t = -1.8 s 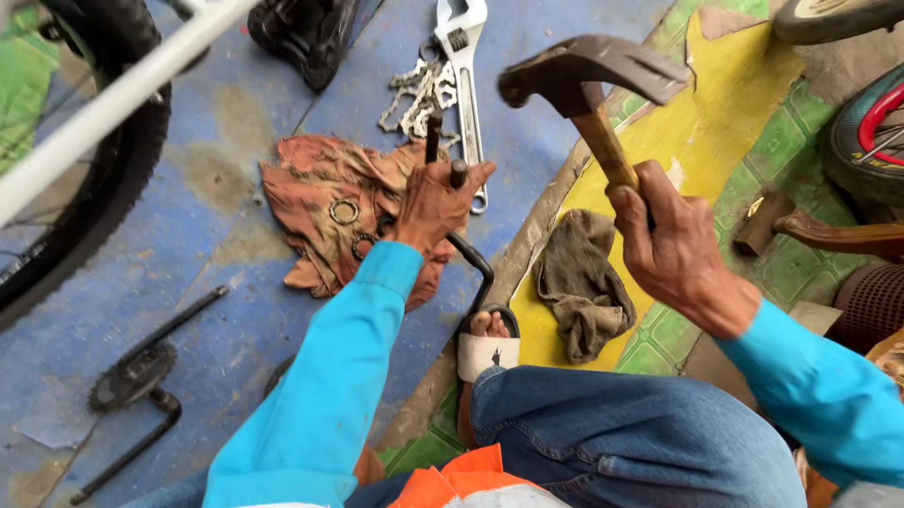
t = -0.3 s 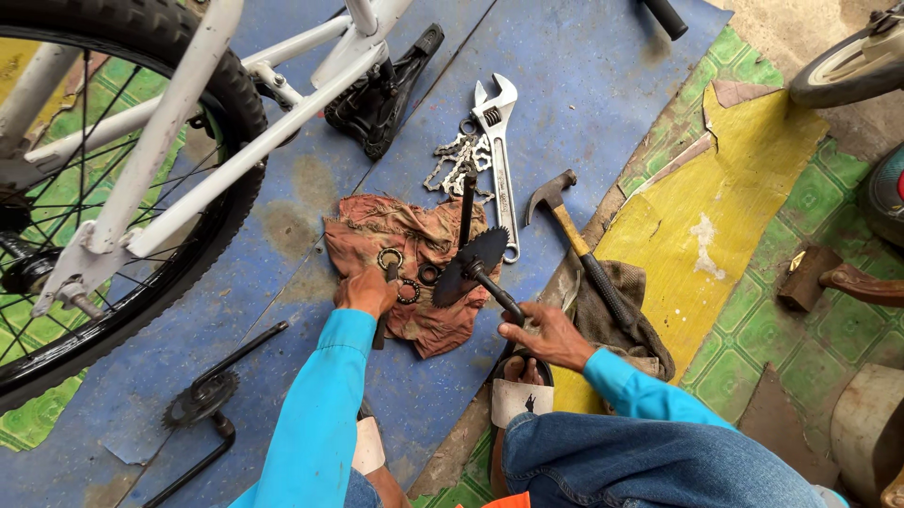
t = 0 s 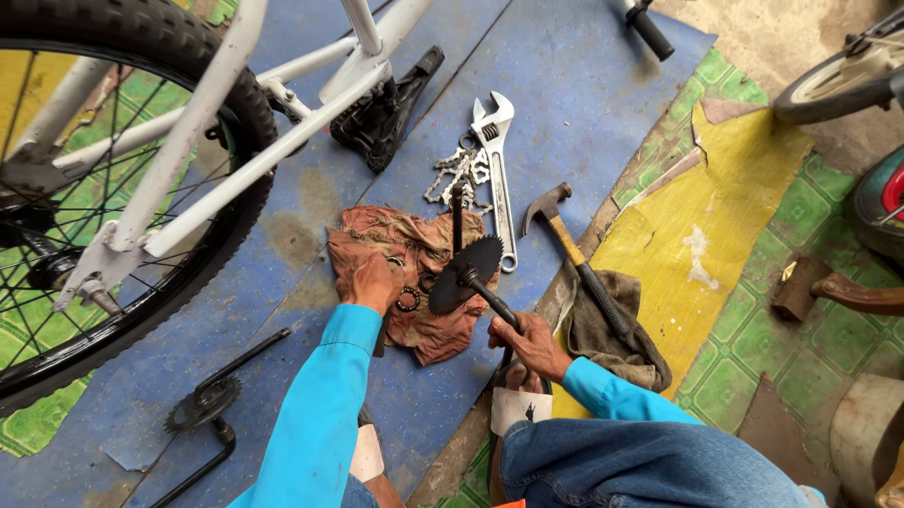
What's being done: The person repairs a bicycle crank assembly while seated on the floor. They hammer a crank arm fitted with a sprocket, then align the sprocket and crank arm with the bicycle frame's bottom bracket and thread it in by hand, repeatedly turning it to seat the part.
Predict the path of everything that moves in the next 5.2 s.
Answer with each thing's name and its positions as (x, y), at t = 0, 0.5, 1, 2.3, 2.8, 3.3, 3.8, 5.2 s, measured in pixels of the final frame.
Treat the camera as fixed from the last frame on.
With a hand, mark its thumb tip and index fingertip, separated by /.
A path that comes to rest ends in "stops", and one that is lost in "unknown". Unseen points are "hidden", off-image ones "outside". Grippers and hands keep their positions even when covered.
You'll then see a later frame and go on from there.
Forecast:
black crank with sprocket: (466, 275) (449, 236) (448, 247) (377, 278) (308, 275) (284, 319) (281, 334) (291, 326)
ball bearing ring: (408, 299) (408, 299) (408, 299) (408, 299) (408, 299) (408, 299) (403, 289) (446, 274)
left hand: (406, 265)/(386, 260) (397, 230)/(386, 243) (408, 188)/(417, 214) (305, 194)/(312, 250) (215, 203)/(237, 264) (191, 259)/(208, 317) (190, 277)/(211, 334) (187, 268)/(213, 325)
right hand: (492, 320)/(489, 331) (477, 262)/(484, 283) (496, 270)/(514, 290) (436, 286)/(434, 278) (513, 262)/(512, 256) (456, 292)/(452, 285) (431, 315)/(423, 301) (466, 285)/(467, 282)

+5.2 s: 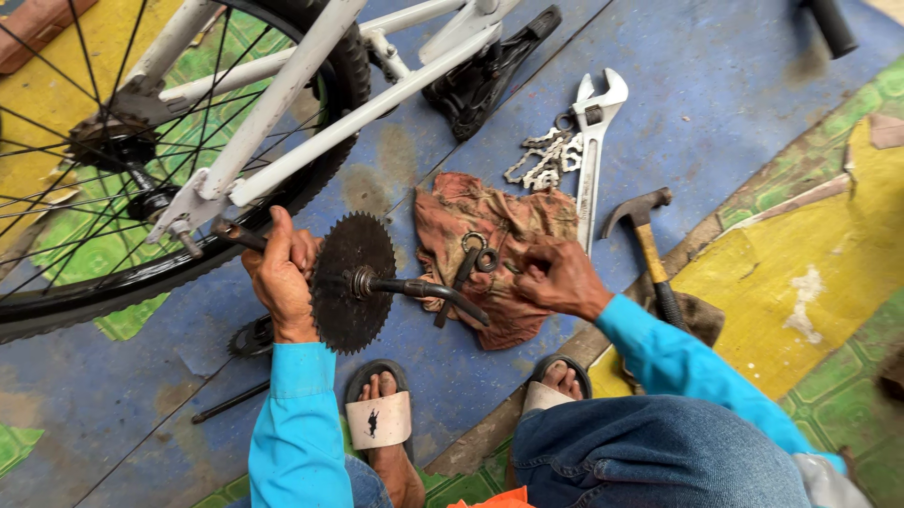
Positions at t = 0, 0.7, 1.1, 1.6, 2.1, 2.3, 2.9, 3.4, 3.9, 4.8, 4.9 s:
black crank with sprocket: (355, 282) (440, 259) (461, 264) (479, 280) (480, 280) (482, 276) (485, 272) (493, 273) (499, 275) stops
ball bearing ring: (528, 277) (636, 352) (639, 354) (610, 376) (583, 353) (570, 336) (551, 316) (538, 295) (522, 287) (513, 283) (513, 281)
left hand: (272, 209)/(286, 267) (357, 183)/(370, 228) (393, 176)/(400, 219) (428, 184)/(434, 220) (430, 181)/(435, 218) (435, 179)/(457, 202) (440, 167)/(439, 208) (455, 169)/(449, 212) (458, 168)/(455, 208) stops
right hand: (526, 275)/(528, 272) (666, 369)/(646, 355) (669, 386)/(647, 368) (638, 398)/(635, 384) (606, 365)/(605, 351) (592, 350)/(578, 335) (578, 325)/(566, 310) (556, 298)/(549, 289) (542, 273)/(538, 274) (545, 279)/(528, 260) (545, 279)/(528, 260)

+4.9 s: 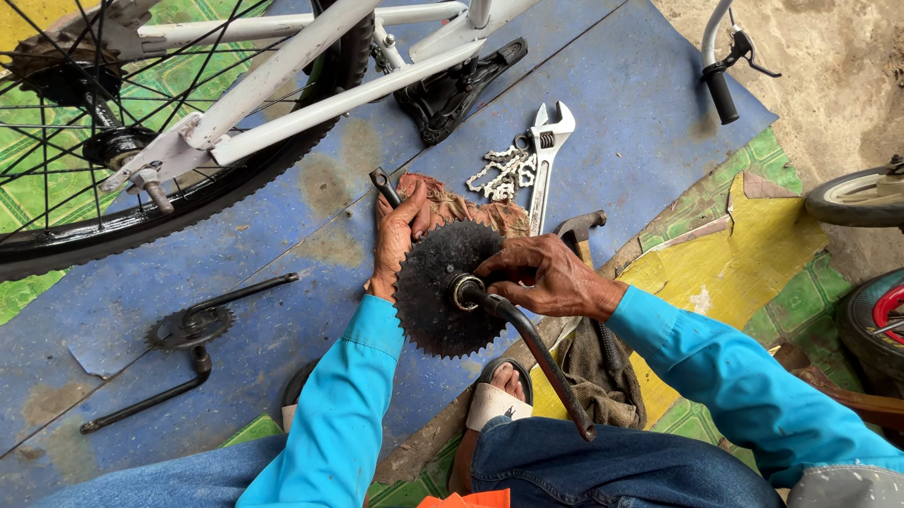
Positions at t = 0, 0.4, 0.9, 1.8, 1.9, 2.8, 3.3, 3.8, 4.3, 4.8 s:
black crank with sprocket: (455, 289) (452, 288) (424, 282) (398, 280) (396, 278) (412, 272) (419, 251) (437, 235) (460, 197) (482, 131)
claw hammer: (585, 254) (585, 254) (585, 254) (622, 288) (626, 271) (623, 175) stops
ball bearing ring: (468, 292) (462, 291) (432, 284) (406, 283) (404, 281) (420, 274) (427, 253) (447, 234) (473, 195) (496, 124)
dark olive-brown rag: (602, 378) (602, 378) (602, 378) (602, 378) (602, 378) (599, 355) (590, 359) (583, 332) (571, 318) (566, 286)
left hand: (420, 183)/(414, 217) (405, 187)/(407, 207) (371, 175)/(370, 220) (340, 173)/(340, 222) (338, 170)/(337, 219) (346, 164)/(347, 216) (343, 145)/(347, 196) (364, 123)/(364, 174) (368, 62)/(372, 130) outside/(376, 42)
right hand: (493, 293)/(479, 275) (511, 276)/(495, 247) (608, 341)/(614, 317) (566, 311)/(585, 277) (570, 286)/(610, 254) (577, 353)/(585, 357) (591, 318)/(598, 326) (631, 277)/(628, 294) (618, 252)/(612, 269) (600, 230)/(607, 227)

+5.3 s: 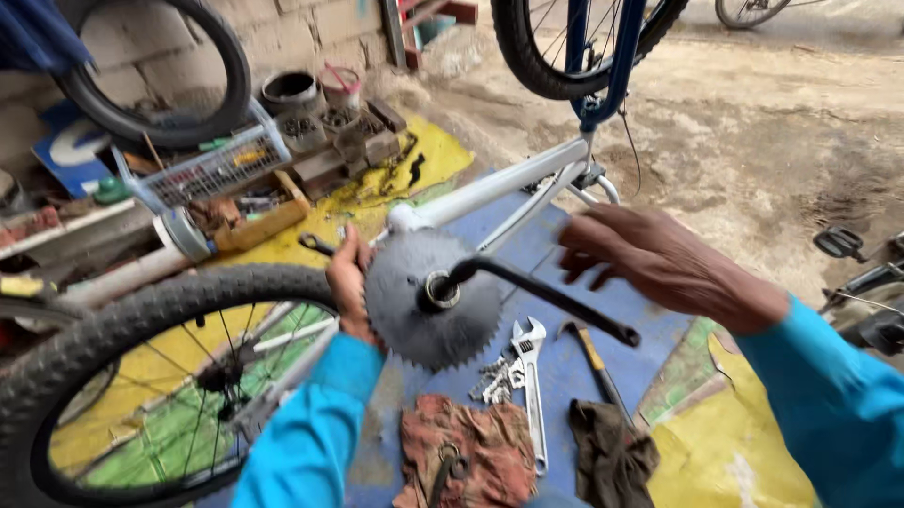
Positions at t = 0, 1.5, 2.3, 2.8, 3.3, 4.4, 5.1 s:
black crank with sprocket: (434, 298) (391, 172) (358, 175) (354, 171) (300, 156) (305, 176) (298, 168)
ball bearing ring: (441, 289) (406, 164) (360, 170) (354, 163) (303, 147) (309, 173) (301, 169)
left hand: (344, 225)/(354, 266) (363, 159)/(394, 152) (316, 167)/(337, 151) (298, 160)/(315, 145) (256, 138)/(271, 126) (268, 149)/(282, 150) (261, 145)/(274, 151)
right hand: (583, 227)/(569, 257) (400, 113)/(414, 104) (401, 491)/(374, 445) (530, 493)/(498, 443) (697, 423)/(686, 401) (433, 147)/(427, 155) (366, 174)/(362, 185)

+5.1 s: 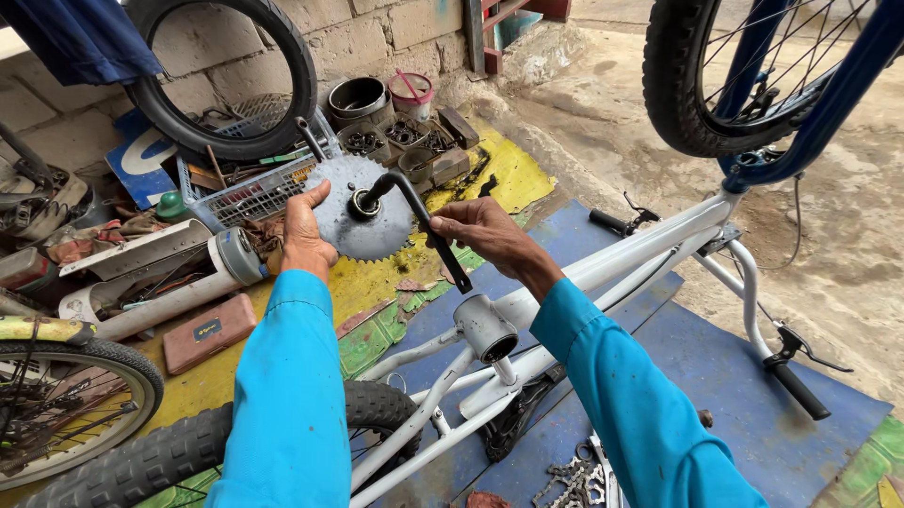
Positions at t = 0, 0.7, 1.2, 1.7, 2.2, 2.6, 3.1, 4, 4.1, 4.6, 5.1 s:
black crank with sprocket: (360, 207) (373, 236) (390, 257) (403, 273) (406, 278) (406, 281) (403, 291) (412, 297) (412, 297) (425, 295) (426, 299)
ball bearing ring: (364, 203) (376, 233) (390, 253) (404, 268) (408, 274) (408, 278) (406, 288) (416, 294) (418, 295) (426, 291) (431, 297)
left hand: (324, 179)/(338, 181) (345, 206)/(352, 208) (365, 226)/(371, 227) (378, 242)/(384, 243) (384, 249)/(387, 255) (385, 255)/(386, 258) (386, 265)/(368, 274) (401, 257)/(400, 270) (403, 258)/(399, 271) (409, 258)/(393, 270) (407, 242)/(409, 255)
right hand: (433, 226)/(427, 233) (437, 246)/(437, 251) (448, 254)/(456, 266) (445, 253)/(455, 271) (444, 250)/(455, 267) (441, 245)/(457, 267) (438, 253)/(461, 275) (443, 235)/(462, 264) (484, 194)/(480, 211) (519, 359)/(499, 377) (516, 372)/(506, 383)

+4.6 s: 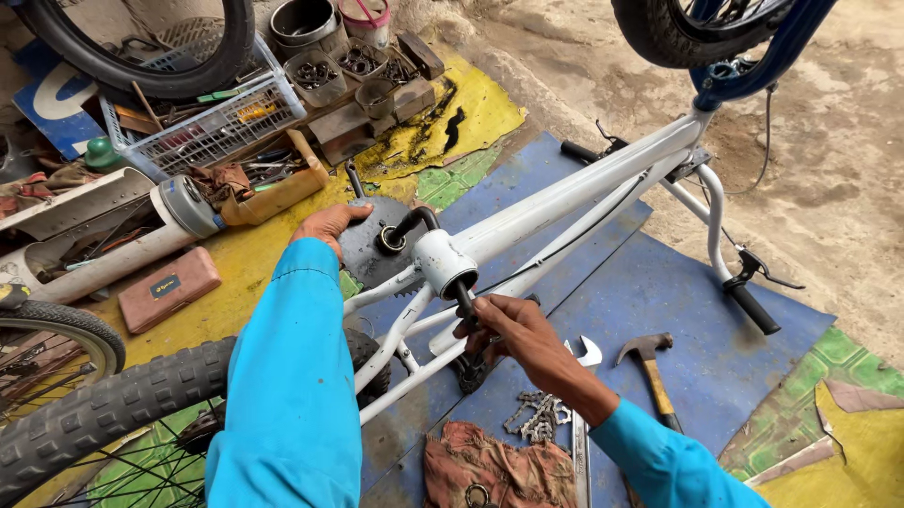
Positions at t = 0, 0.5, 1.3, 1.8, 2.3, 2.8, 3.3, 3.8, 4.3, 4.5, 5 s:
black crank with sprocket: (387, 243) (389, 248) (407, 253) (414, 243) (413, 233) (419, 231) (421, 228) (426, 222) (426, 216) (429, 216) (437, 215)
ball bearing ring: (391, 238) (396, 245) (415, 251) (421, 242) (420, 233) (427, 232) (429, 231) (433, 226) (433, 221) (436, 221) hidden
left hand: (370, 204)/(355, 218) (366, 188)/(370, 202) (392, 192)/(382, 201) (404, 185)/(397, 192) (403, 174)/(392, 183) (418, 168)/(401, 185) (419, 168)/(401, 181) (427, 169)/(410, 174) (429, 159)/(411, 157) (433, 159)/(413, 157) (445, 161)/(424, 155)
right hand: (483, 303)/(465, 322) (481, 316)/(472, 327) (496, 348)/(488, 352) (497, 350)/(489, 346) (488, 339)/(485, 327) (488, 344)/(481, 317) (489, 346)/(480, 322) (490, 342)/(483, 322) (486, 337)/(480, 318) stops

